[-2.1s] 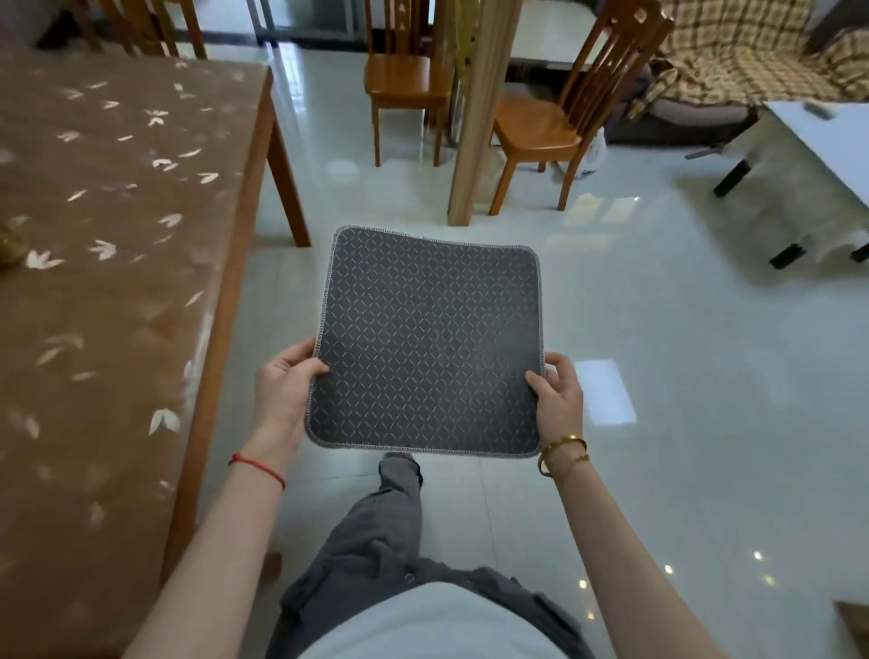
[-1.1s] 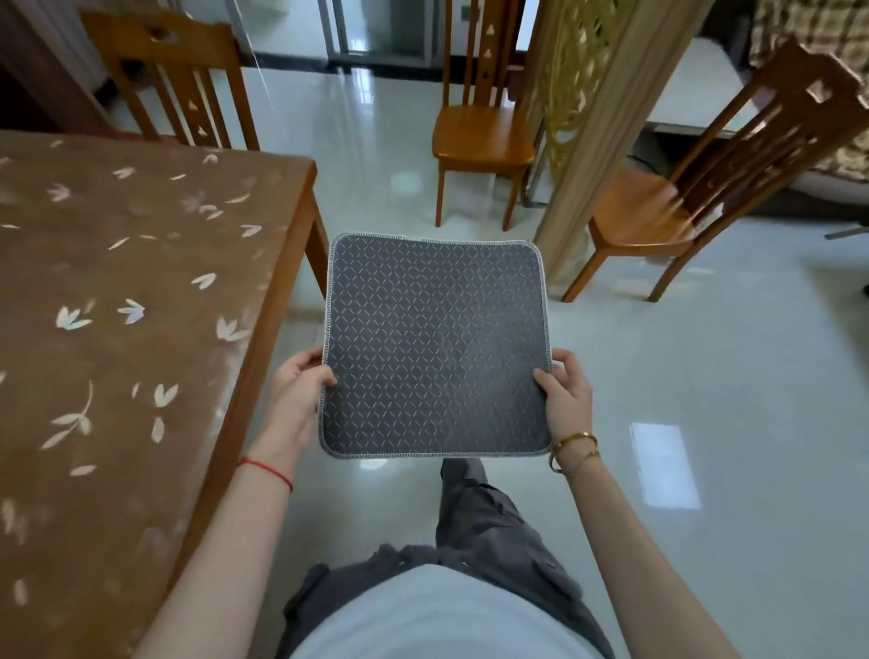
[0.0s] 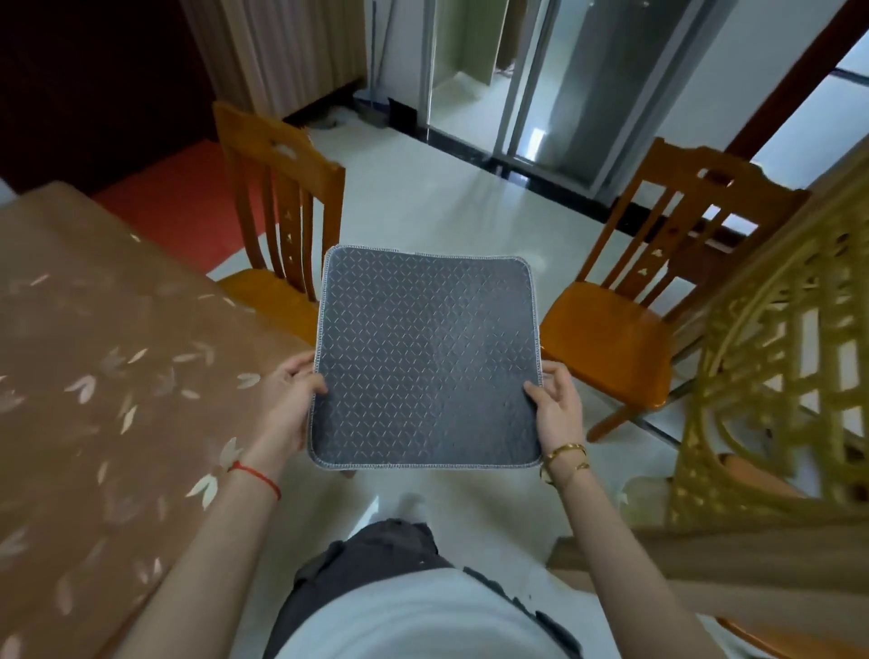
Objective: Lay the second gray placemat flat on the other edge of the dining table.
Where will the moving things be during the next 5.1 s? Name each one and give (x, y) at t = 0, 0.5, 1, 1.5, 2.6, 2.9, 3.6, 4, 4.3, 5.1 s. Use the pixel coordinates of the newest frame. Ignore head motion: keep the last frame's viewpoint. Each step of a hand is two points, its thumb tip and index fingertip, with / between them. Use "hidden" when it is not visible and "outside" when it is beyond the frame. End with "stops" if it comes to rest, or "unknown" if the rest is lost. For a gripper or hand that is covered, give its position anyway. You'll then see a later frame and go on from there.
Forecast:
gray patterned placemat: (426, 359) (410, 239) (357, 189) (255, 221) (88, 301) (93, 312) (101, 309) (101, 309) (106, 318) (105, 318)
left hand: (323, 394)/(330, 358) (330, 283)/(329, 263) (325, 259)/(308, 239) (267, 286)/(238, 271) (157, 328)/(127, 339) (167, 328)/(143, 353) (180, 318)/(127, 355) (143, 331)/(100, 366) (92, 354)/(45, 386) (84, 364)/(39, 393)
right hand: (528, 383)/(526, 374) (490, 253)/(487, 244) (413, 176)/(409, 162) (294, 180)/(279, 177) (69, 248)/(49, 258) (70, 260)/(54, 272) (95, 262)/(87, 261) (42, 280)/(18, 287) (11, 325)/outside (2, 312)/outside

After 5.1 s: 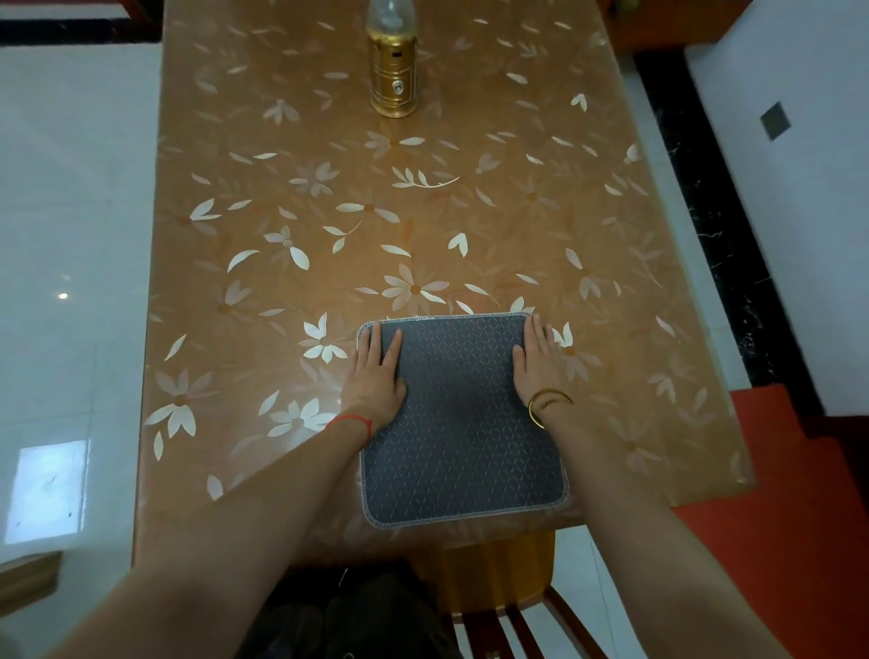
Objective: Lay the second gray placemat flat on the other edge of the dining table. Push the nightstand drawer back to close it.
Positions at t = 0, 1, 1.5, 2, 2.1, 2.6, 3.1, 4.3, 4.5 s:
gray patterned placemat: (459, 416) (453, 402) (455, 394) (475, 375) (475, 375) (475, 375) (475, 375) (475, 375) hidden
left hand: (400, 372)/(395, 328) (396, 497)/(377, 407) (398, 524)/(374, 443) (347, 525)/(343, 461) (319, 534)/(316, 476) outside/(230, 649) outside outside outside
right hand: (522, 344)/(535, 317) (532, 445)/(548, 410) (546, 492)/(575, 461) (562, 536)/(559, 507) (534, 550)/(530, 522) outside outside outside outside

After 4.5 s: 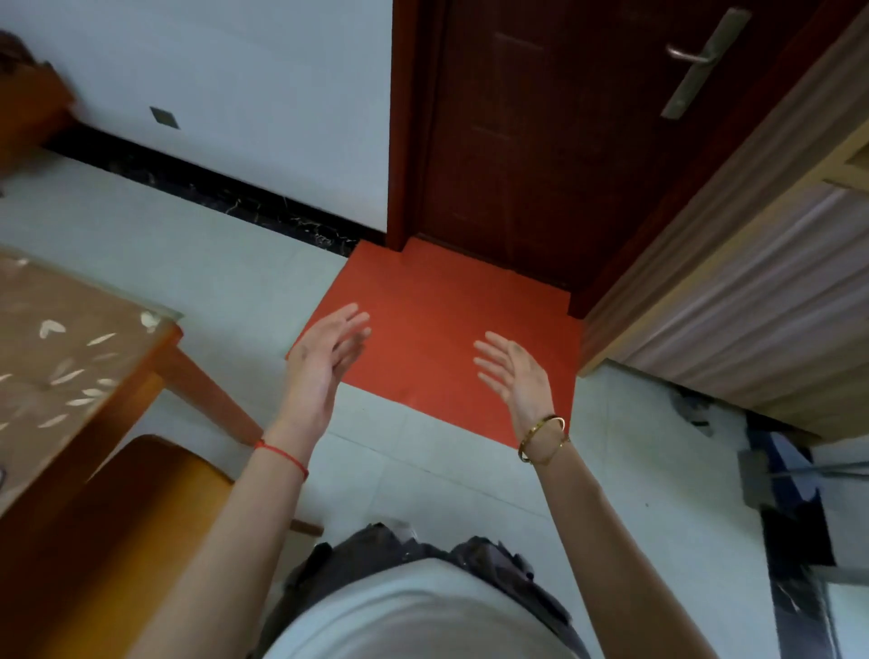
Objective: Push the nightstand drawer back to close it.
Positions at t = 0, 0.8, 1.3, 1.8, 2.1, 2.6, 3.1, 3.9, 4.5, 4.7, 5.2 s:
left hand: (347, 322)/(356, 309) (234, 150)/(243, 143) (143, 113)/(148, 103) (25, 24)/(32, 15) outside outside outside outside outside outside outside
right hand: (509, 340)/(483, 335) (362, 128)/(347, 137) (264, 81)/(251, 89) (153, 14)/(143, 23) outside/(109, 3) outside outside outside outside outside/(0, 22) (12, 50)/(27, 66)

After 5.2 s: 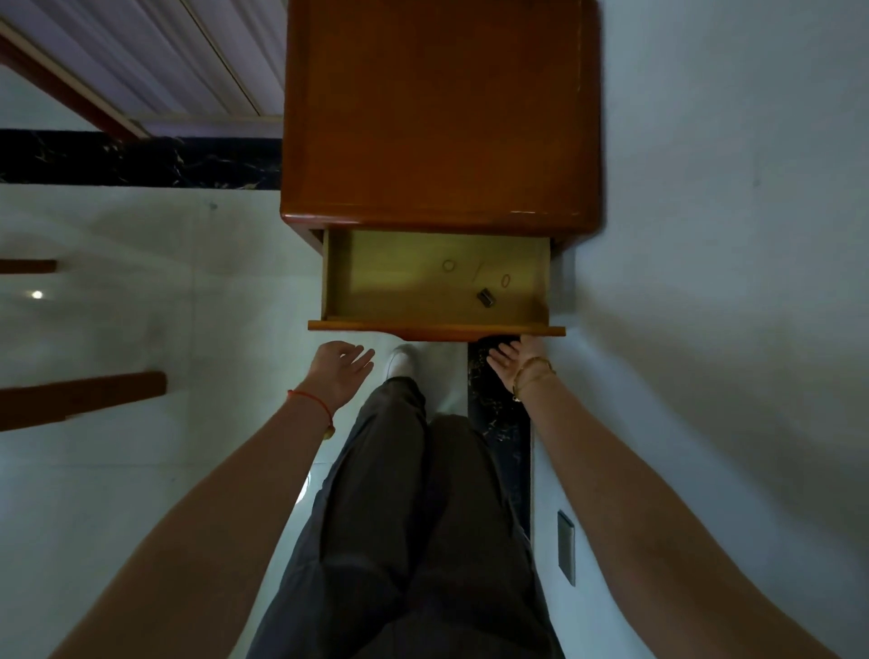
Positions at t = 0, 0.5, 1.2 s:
wooden nightstand drawer: (436, 288) (438, 286) (434, 246)
left hand: (348, 357)/(360, 349) (358, 332)/(364, 324) (373, 248)/(364, 233)
right hand: (518, 331)/(509, 342) (518, 327)/(502, 331) (517, 241)/(504, 245)

